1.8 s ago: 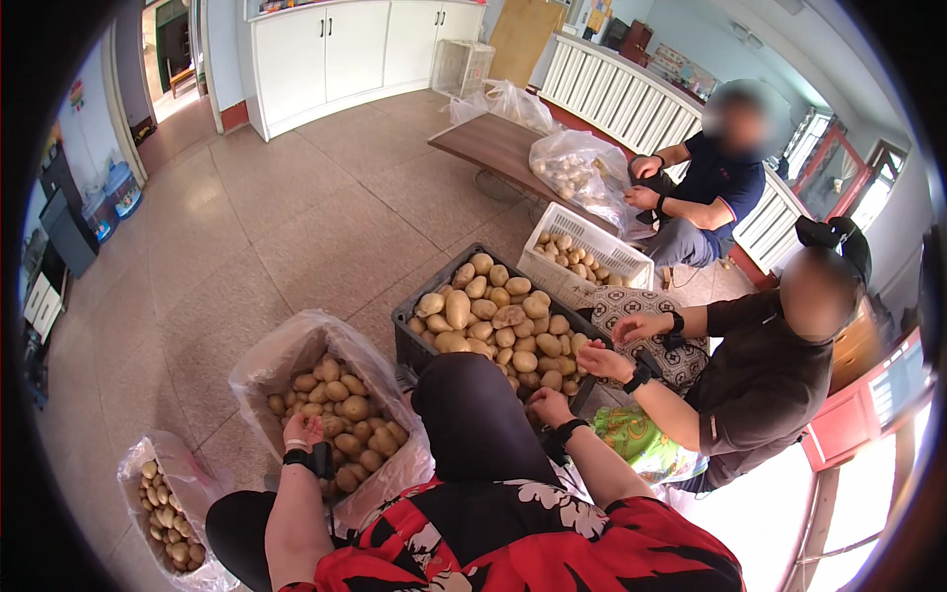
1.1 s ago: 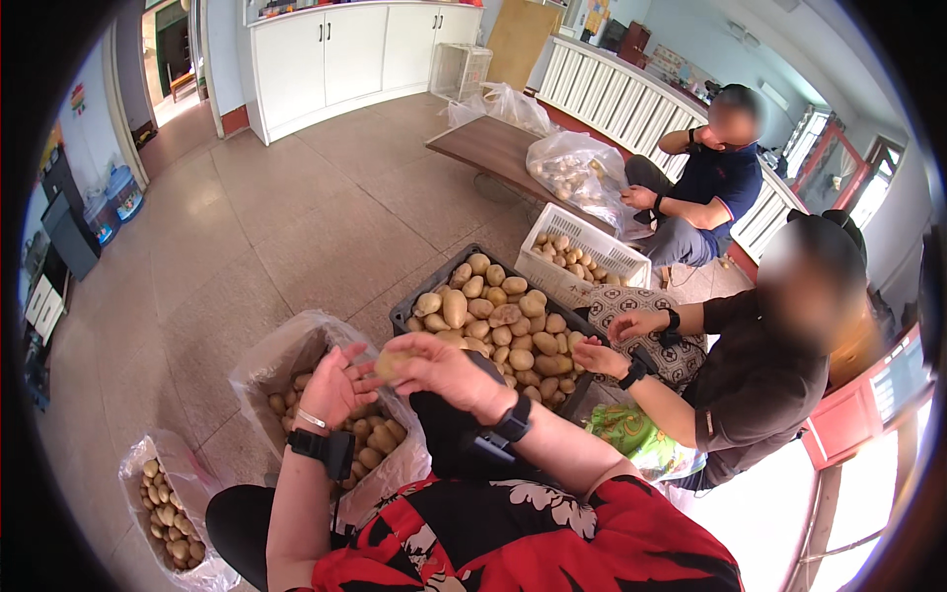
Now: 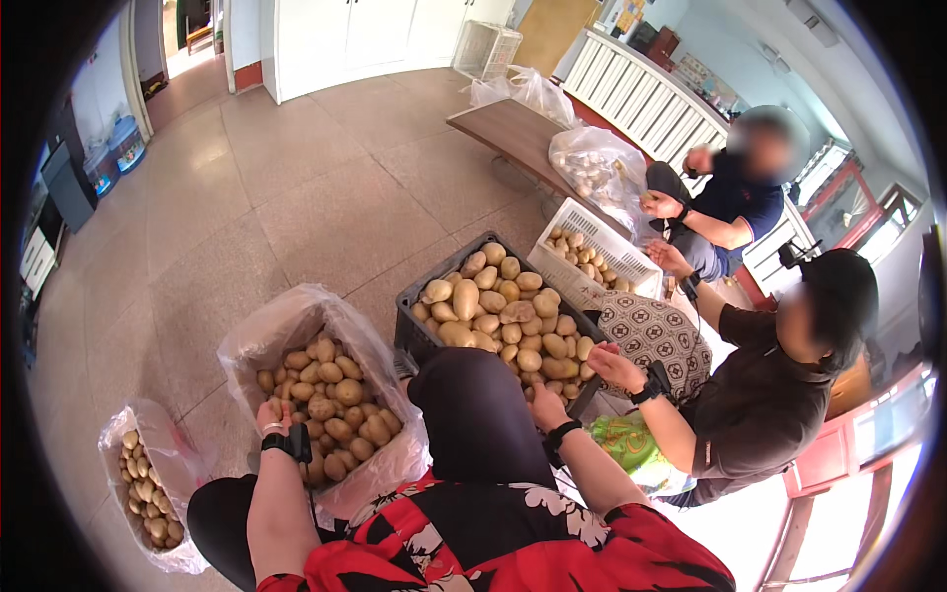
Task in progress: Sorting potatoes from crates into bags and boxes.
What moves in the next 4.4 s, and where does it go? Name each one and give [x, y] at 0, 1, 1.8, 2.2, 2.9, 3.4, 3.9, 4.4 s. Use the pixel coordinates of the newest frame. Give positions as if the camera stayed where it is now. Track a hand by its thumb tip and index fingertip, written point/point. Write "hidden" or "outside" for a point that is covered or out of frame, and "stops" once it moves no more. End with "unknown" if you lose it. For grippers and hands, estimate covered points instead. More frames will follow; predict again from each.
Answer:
yellow-brown potato: hidden hidden [448, 366] [363, 379] hidden hidden hidden hidden
left hand: [266, 395]/[267, 396] [287, 387]/[292, 390] [387, 354]/[411, 347] [358, 360]/[375, 362] [274, 397]/[273, 395] [289, 394]/[295, 395] [304, 393]/[309, 396] [316, 374]/[324, 376]
right hand: [526, 401]/[535, 389] [522, 399]/[531, 388] [469, 343]/[446, 348] [419, 375]/[404, 361] [541, 374]/[541, 370] [541, 403]/[550, 394] [551, 397]/[555, 389] [538, 376]/[536, 373]

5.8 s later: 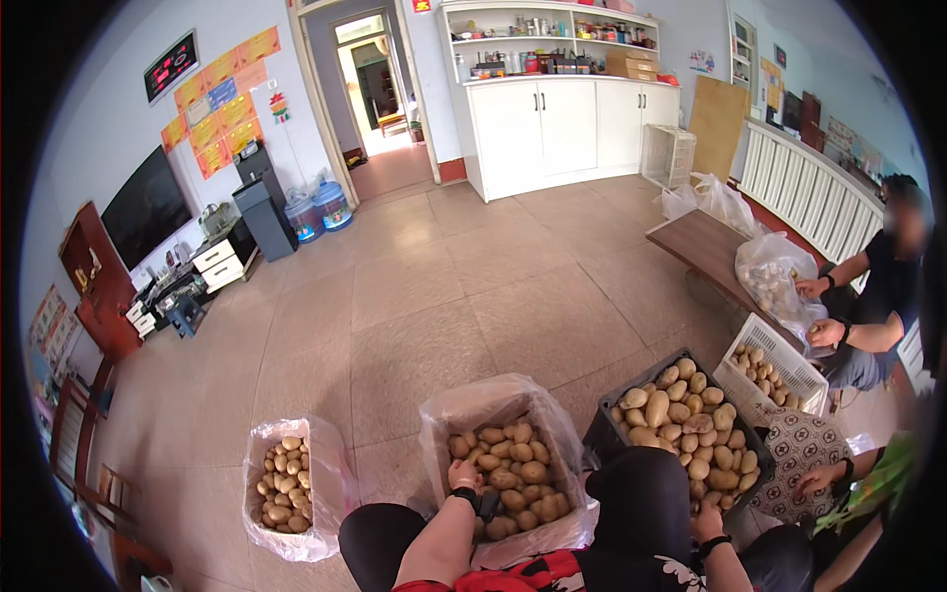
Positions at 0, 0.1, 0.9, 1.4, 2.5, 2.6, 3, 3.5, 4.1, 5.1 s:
yellow-brown potato: hidden hidden hidden hidden [612, 446] [577, 453] [508, 458] hidden hidden hidden
left hand: [467, 461]/[465, 459] [463, 464]/[460, 460] [457, 469]/[457, 467] [482, 466]/[486, 469] [556, 430]/[574, 436] [558, 430]/[578, 435] [505, 440]/[512, 450] [461, 453]/[465, 455] [453, 460]/[460, 454] [483, 460]/[489, 463]
right hand: [693, 520]/[703, 505] [688, 519]/[695, 510] [682, 521]/[692, 516] [687, 513]/[693, 511] [620, 445]/[611, 430] [589, 456]/[583, 440] [672, 436]/[668, 426] [706, 505]/[725, 488] [695, 506]/[715, 490] [696, 488]/[702, 484]

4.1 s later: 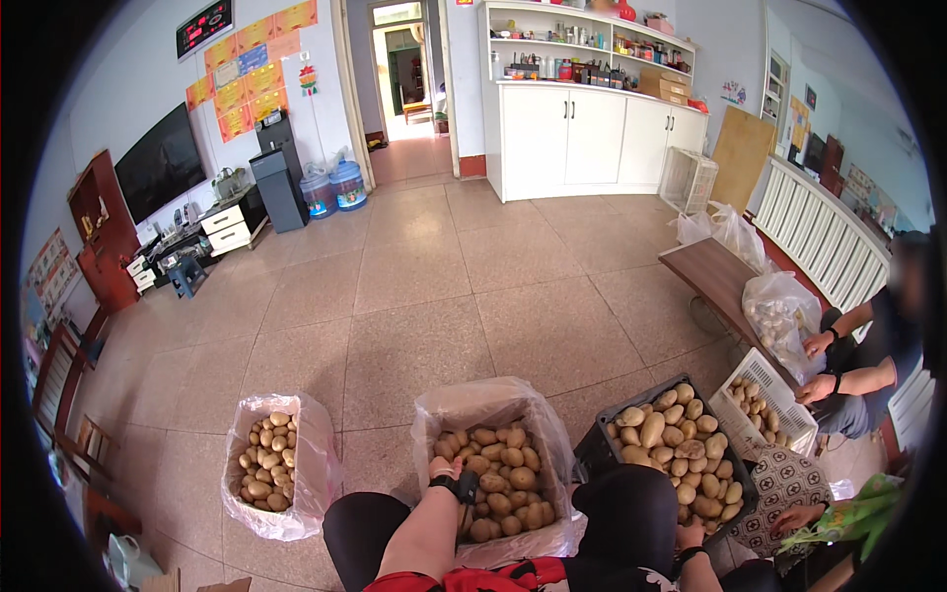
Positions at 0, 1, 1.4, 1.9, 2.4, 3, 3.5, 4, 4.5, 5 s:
yellow-brown potato: hidden hidden [708, 474] [605, 471] [533, 466] hidden hidden hidden hidden hidden
left hand: [442, 456]/[449, 451] [472, 460]/[478, 463] [508, 442]/[512, 447] [579, 446]/[594, 452] [537, 451]/[544, 452] [444, 446]/[443, 441] [449, 455]/[445, 446] [450, 479]/[443, 469] [481, 485]/[483, 485] [487, 501]/[487, 497]
right hand: [675, 530]/[696, 516] [678, 512]/[684, 509] [715, 473]/[715, 463] [612, 481]/[607, 462] [661, 468]/[656, 459] [644, 557]/[655, 549] [659, 557]/[662, 555] [660, 557]/[665, 558] [645, 557]/[656, 553] [641, 555]/[649, 551]

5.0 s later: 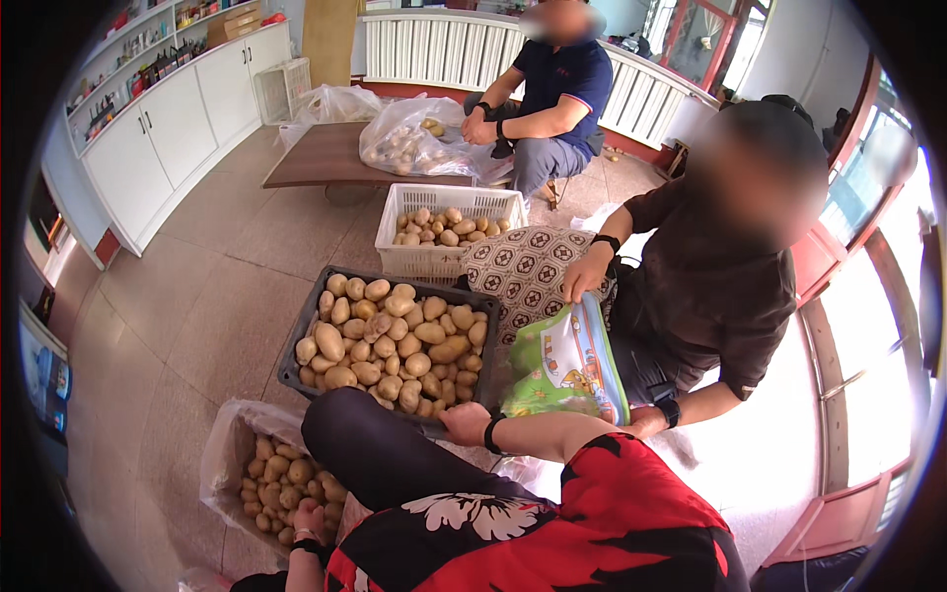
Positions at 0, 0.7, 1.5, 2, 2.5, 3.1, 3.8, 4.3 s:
left hand: [319, 507]/[316, 503] [324, 507]/[318, 503] [324, 506]/[318, 503] [327, 508]/[320, 502] [333, 507]/[328, 505] [337, 510]/[330, 504] [340, 508]/[335, 502] [307, 461]/[312, 455]
right hand: [448, 434]/[451, 424] [449, 431]/[452, 423] [447, 431]/[451, 420] [432, 408]/[443, 394] [430, 406]/[438, 404] [415, 412]/[423, 407] [430, 397]/[439, 396] [381, 352]/[376, 347]

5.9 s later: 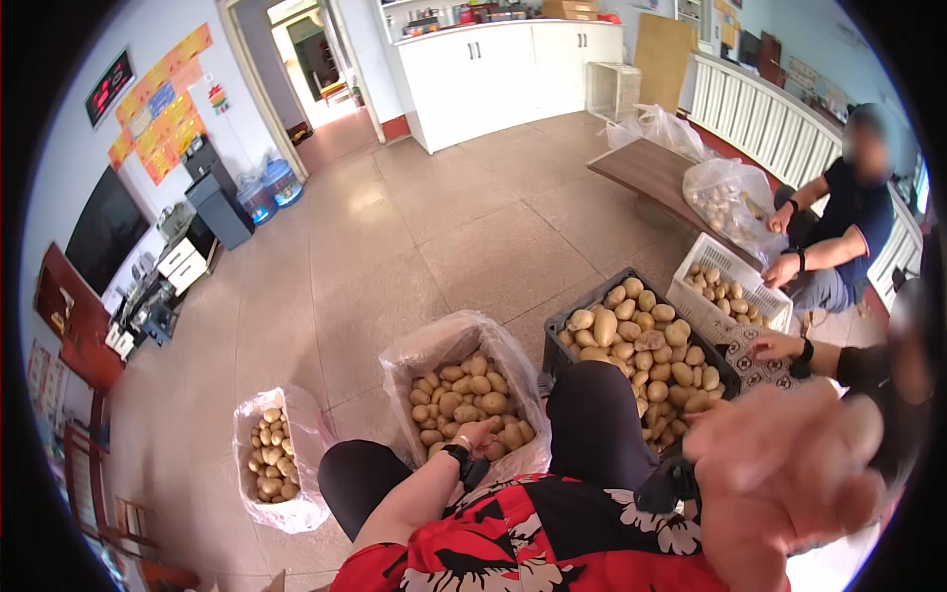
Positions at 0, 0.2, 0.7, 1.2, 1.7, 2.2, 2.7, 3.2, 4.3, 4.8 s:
yellow-brown potato: [490, 428] [468, 416] [428, 382] hidden hidden hidden hidden hidden hidden hidden
yellow-brown potato: hidden hidden hidden hidden hidden hidden hidden [664, 368] [473, 417] [456, 406]
left hand: [494, 419]/[494, 429] [491, 427]/[491, 431] [434, 384]/[432, 377] [425, 384]/[421, 383] [432, 383]/[437, 387] [454, 392]/[458, 395] [461, 393]/[464, 396] [483, 380]/[487, 382] [468, 401]/[473, 406] [449, 395]/[455, 402]
right hand: [720, 532]/[802, 447] [656, 328]/[662, 299] [657, 434]/[668, 420] [649, 443]/[659, 436] [654, 446]/[661, 435] [649, 438]/[662, 432] [649, 429]/[658, 430] [675, 358]/[663, 366] [650, 372]/[647, 378] [641, 446]/[645, 439]

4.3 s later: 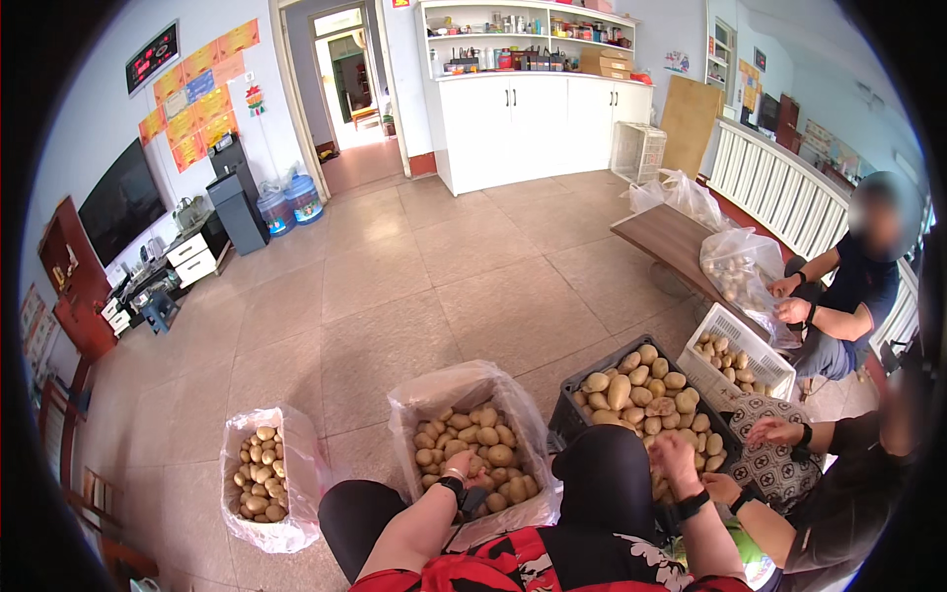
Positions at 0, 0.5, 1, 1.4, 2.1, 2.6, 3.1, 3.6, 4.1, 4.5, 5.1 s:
yellow-brown potato: [476, 466] [460, 453] [446, 450] [448, 457] [440, 468] hidden hidden hidden hidden hidden hidden
left hand: [474, 450]/[478, 456] [454, 442]/[459, 449] [438, 440]/[442, 443] [447, 450]/[445, 451] [438, 465]/[434, 460] [443, 474]/[434, 471] [439, 479]/[429, 455] [449, 470]/[440, 460] [458, 479]/[451, 470] [459, 482]/[453, 474] [471, 489]/[464, 478]
right hand: [659, 437]/[656, 442] [641, 506]/[645, 499] [645, 510]/[649, 509] [649, 516]/[655, 511] [655, 516]/[658, 514] [648, 512]/[651, 511] [632, 512]/[642, 511] [626, 508]/[639, 500] [624, 508]/[635, 504] [641, 487]/[648, 488] [662, 473]/[671, 462]

